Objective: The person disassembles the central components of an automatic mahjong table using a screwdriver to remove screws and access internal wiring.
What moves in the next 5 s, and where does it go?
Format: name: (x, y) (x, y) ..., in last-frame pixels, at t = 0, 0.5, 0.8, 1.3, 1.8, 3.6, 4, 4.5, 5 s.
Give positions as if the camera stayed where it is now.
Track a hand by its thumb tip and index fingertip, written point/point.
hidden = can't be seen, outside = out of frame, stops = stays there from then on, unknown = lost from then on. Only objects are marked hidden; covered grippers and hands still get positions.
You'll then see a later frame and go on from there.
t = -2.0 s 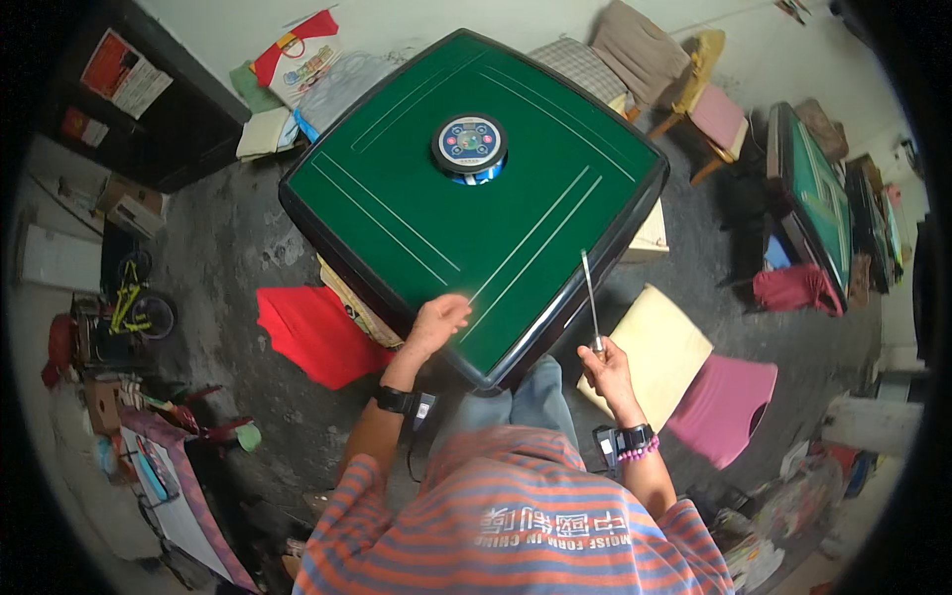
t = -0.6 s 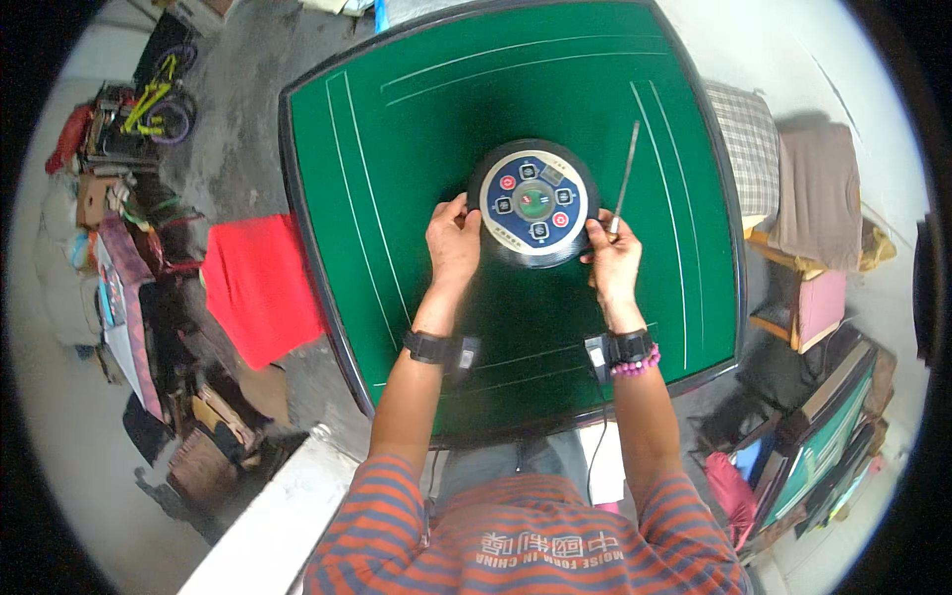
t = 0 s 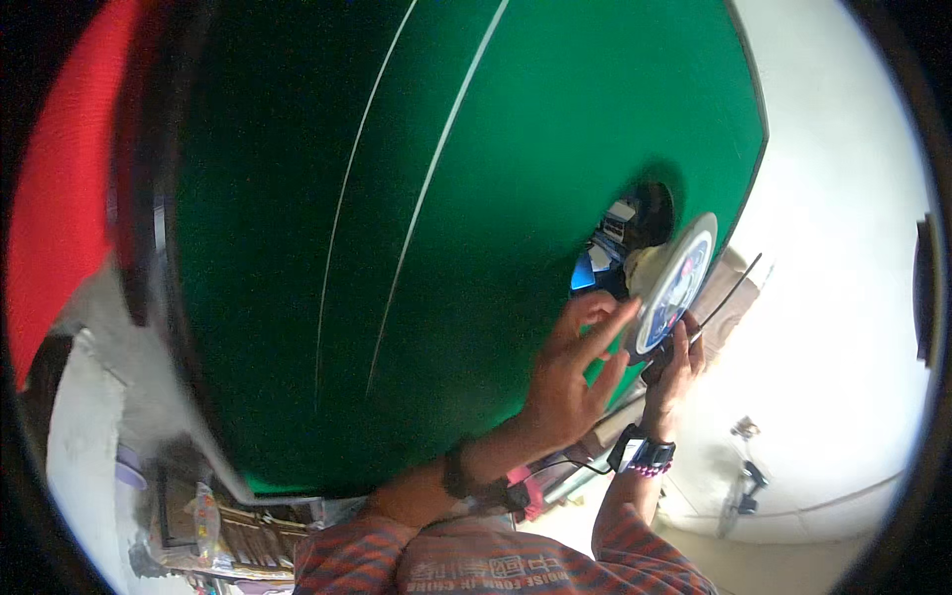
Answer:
wooden-handled screwdriver: (701, 327) hidden hidden hidden hidden (514, 346) (522, 331) (526, 328) (523, 347)
round mahjong table control panel: (674, 287) (689, 300) (691, 299) (698, 293) (699, 292) (700, 255) stops
left hand: (621, 351)/(634, 297) (609, 379)/(627, 333) (607, 377)/(621, 354) (624, 386)/(628, 377) (628, 384)/(628, 375) (480, 393)/(475, 358) (494, 376)/(486, 349) (498, 373)/(495, 338) (490, 391)/(491, 355)
right hand: (681, 325)/(676, 310) (685, 329)/(681, 315) (682, 331)/(669, 323) (654, 348)/(657, 339) (655, 356)/(662, 351) (678, 309)/(660, 299) (675, 309)/(658, 301) (673, 310)/(653, 296) (665, 302)/(652, 283)

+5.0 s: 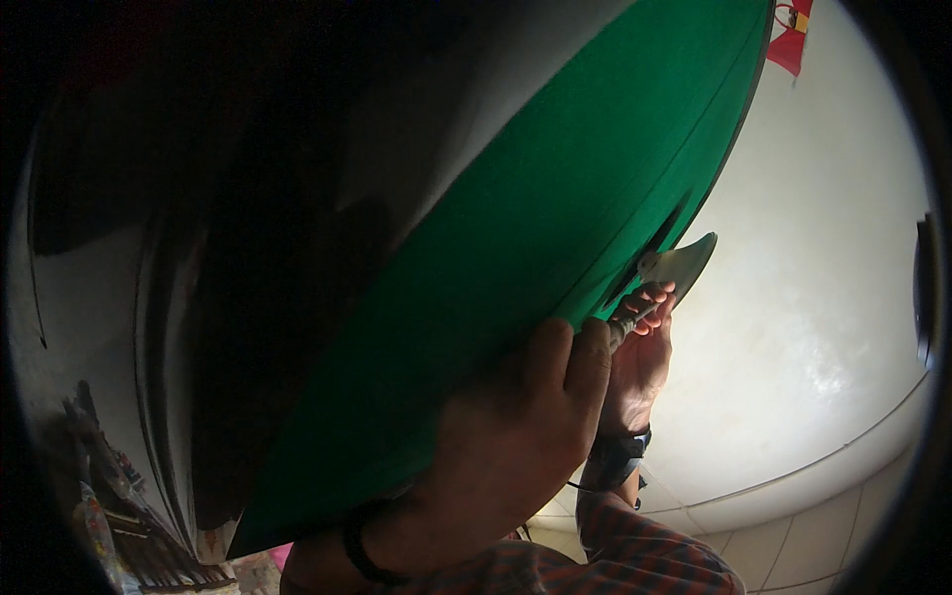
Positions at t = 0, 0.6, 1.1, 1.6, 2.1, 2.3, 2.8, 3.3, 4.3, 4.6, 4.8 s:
wooden-handled screwdriver: (626, 323) (633, 319) (628, 327) (628, 310) (616, 313) (614, 317) (614, 323) (622, 320) (649, 324) (654, 334) (647, 330)
round mahjong table control panel: (684, 269) (683, 267) (677, 266) (681, 259) (672, 261) (671, 262) (671, 265) (674, 264) (667, 279) stops
left hand: (565, 375)/(583, 332) (585, 382)/(587, 323) (587, 397)/(582, 340) (590, 386)/(590, 322) (573, 381)/(575, 319) (569, 381)/(570, 324) (562, 396)/(565, 334) (566, 387)/(575, 325) (571, 367)/(626, 317) (584, 394)/(628, 335) (590, 386)/(603, 322)
right hand: (675, 299)/(671, 281) (669, 304)/(660, 280) (666, 308)/(632, 288) (667, 314)/(632, 288) (665, 304)/(625, 284) (664, 303)/(624, 285) (663, 306)/(628, 288) (663, 305)/(629, 288) (653, 320)/(637, 299) (659, 319)/(648, 289) (655, 319)/(645, 289)

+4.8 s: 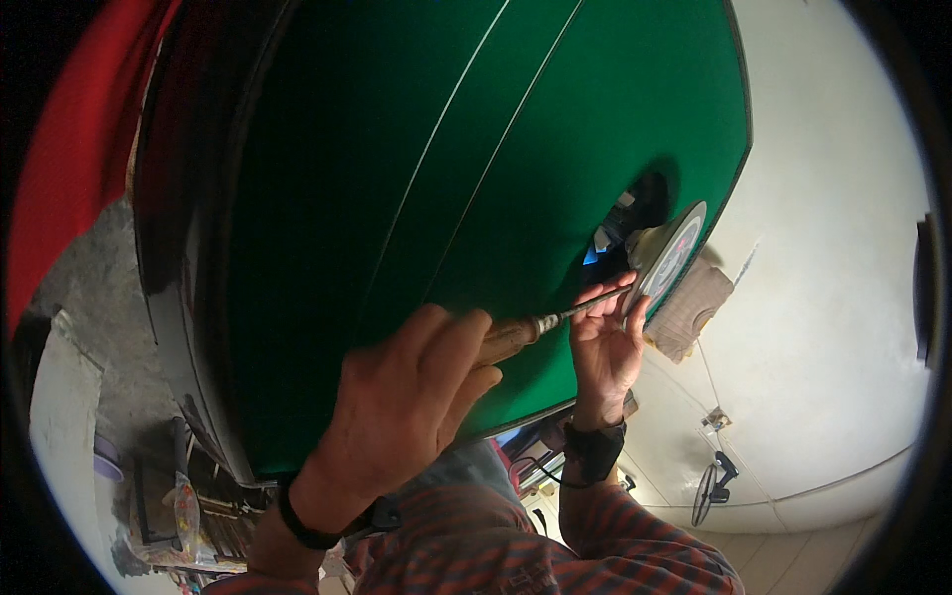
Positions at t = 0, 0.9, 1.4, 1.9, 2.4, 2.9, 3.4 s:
wooden-handled screwdriver: (547, 321) (536, 318) (529, 307) (518, 314) (505, 319) stops
round mahjong table control panel: (668, 260) (662, 262) (658, 259) (649, 257) stops
left hand: (490, 369)/(484, 317) (482, 351)/(459, 318) (478, 333)/(458, 308) (479, 338)/(448, 329) stops
right hand: (652, 303)/(638, 274) (637, 295)/(613, 272) (632, 294)/(608, 268) (618, 289)/(597, 265) (616, 284)/(595, 261) stops

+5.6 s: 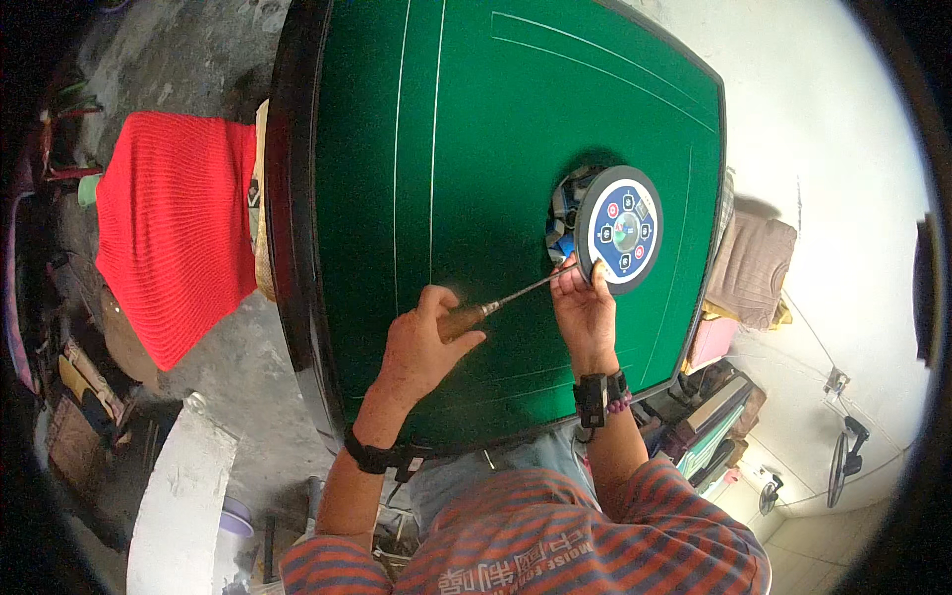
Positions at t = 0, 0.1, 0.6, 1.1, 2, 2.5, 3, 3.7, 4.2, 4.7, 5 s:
wooden-handled screwdriver: (500, 303) (499, 304) (499, 306) (501, 314) (516, 313) (531, 329) (542, 341) (523, 330) (529, 330) (534, 346) (537, 354)
left hand: (471, 320)/(456, 315) (473, 321)/(454, 313) (477, 324)/(460, 315) (489, 331)/(476, 320) (499, 329)/(483, 326) (529, 348)/(510, 347) (535, 357)/(524, 378) (516, 347)/(512, 338) (524, 358)/(511, 354) (531, 365)/(521, 367) (538, 373)/(526, 374)
right hand: (603, 264)/(582, 253) (604, 264)/(582, 252) (608, 263)/(582, 254) (609, 263)/(584, 252) (614, 259)/(589, 249) (626, 265)/(611, 254) (633, 265)/(616, 256) (633, 266)/(617, 256) (638, 270)/(620, 259) (644, 265)/(623, 257) (646, 263)/(625, 255)

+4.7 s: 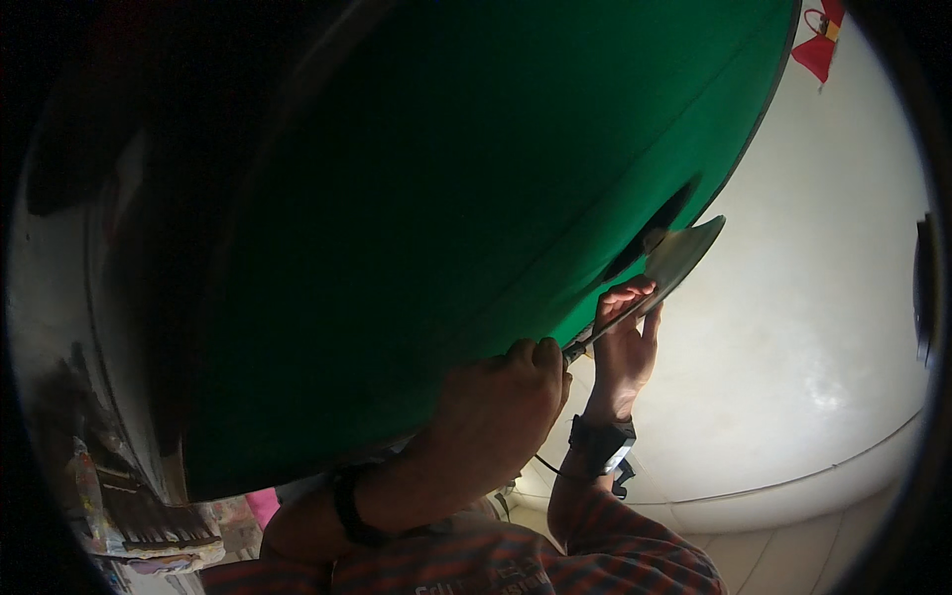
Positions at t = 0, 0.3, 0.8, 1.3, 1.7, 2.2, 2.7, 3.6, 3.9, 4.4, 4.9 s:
wooden-handled screwdriver: (576, 350) (566, 358) (541, 377) (532, 379) (513, 387) (474, 413) (490, 364) (603, 269) (631, 267) (626, 268) (642, 279)
round mahjong table control panel: (681, 259) (686, 259) (690, 260) (690, 264) (686, 254) (686, 254) (686, 254) (686, 254) (680, 249) (667, 245) (669, 252)
left hand: (558, 373)/(538, 370) (549, 382)/(530, 377) (522, 398)/(514, 385) (509, 403)/(506, 375) (490, 416)/(484, 391) (462, 438)/(451, 416) (483, 400)/(469, 376) (640, 163)/(649, 121) (634, 173)/(651, 144) (635, 189)/(655, 163) (665, 230)/(681, 204)
right hand: (664, 300)/(658, 283) (667, 299)/(660, 282) (671, 304)/(655, 284) (665, 309)/(642, 279) (609, 310)/(613, 288) (562, 313)/(567, 313) (541, 316)/(550, 317) (614, 260)/(606, 244) (635, 254)/(634, 245) (623, 256)/(624, 249) (634, 275)/(637, 264)

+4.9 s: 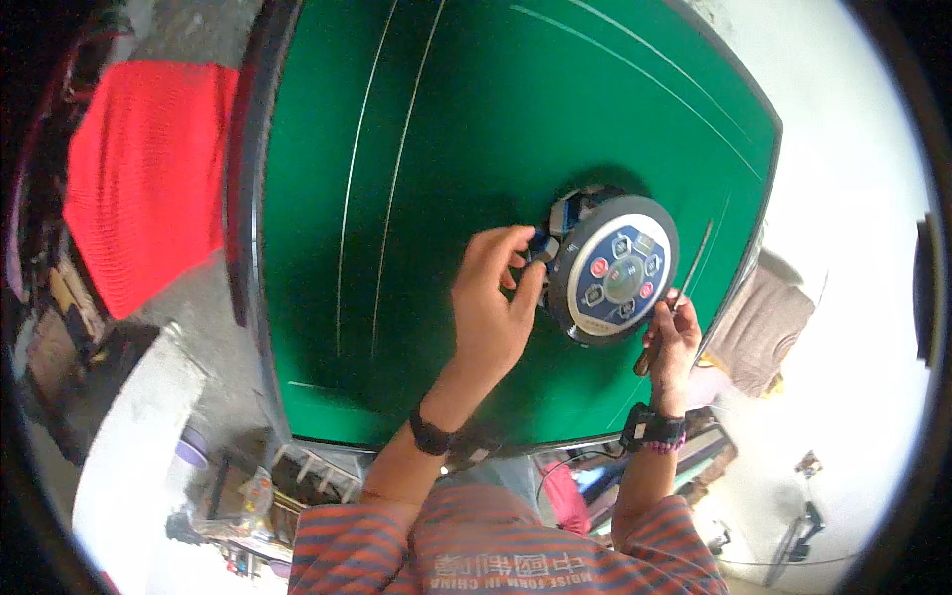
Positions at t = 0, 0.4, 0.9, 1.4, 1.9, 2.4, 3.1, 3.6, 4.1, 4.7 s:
wooden-handled screwdriver: (677, 302) (683, 326) (723, 238) (720, 231) (699, 307) (507, 294) (411, 174) (494, 176) (500, 200) (496, 202)
round mahjong table control panel: (619, 272) (639, 301) (650, 300) (641, 307) (642, 291) (638, 269) stops
left hand: (542, 265)/(539, 236) (581, 342)/(574, 310) (584, 359)/(570, 321) (582, 357)/(582, 293) (596, 325)/(598, 253) (440, 374)/(452, 330) (317, 171)/(331, 139) (417, 139)/(434, 107) (375, 175)/(413, 142) (384, 162)/(412, 141)
right hand: (663, 302)/(667, 289) (684, 310)/(684, 295) (690, 314)/(691, 300) (683, 319)/(687, 295) (703, 301)/(693, 297) (528, 295)/(530, 286) (512, 209)/(499, 187) (590, 236)/(577, 220) (595, 246)/(589, 237) (584, 251)/(583, 254)

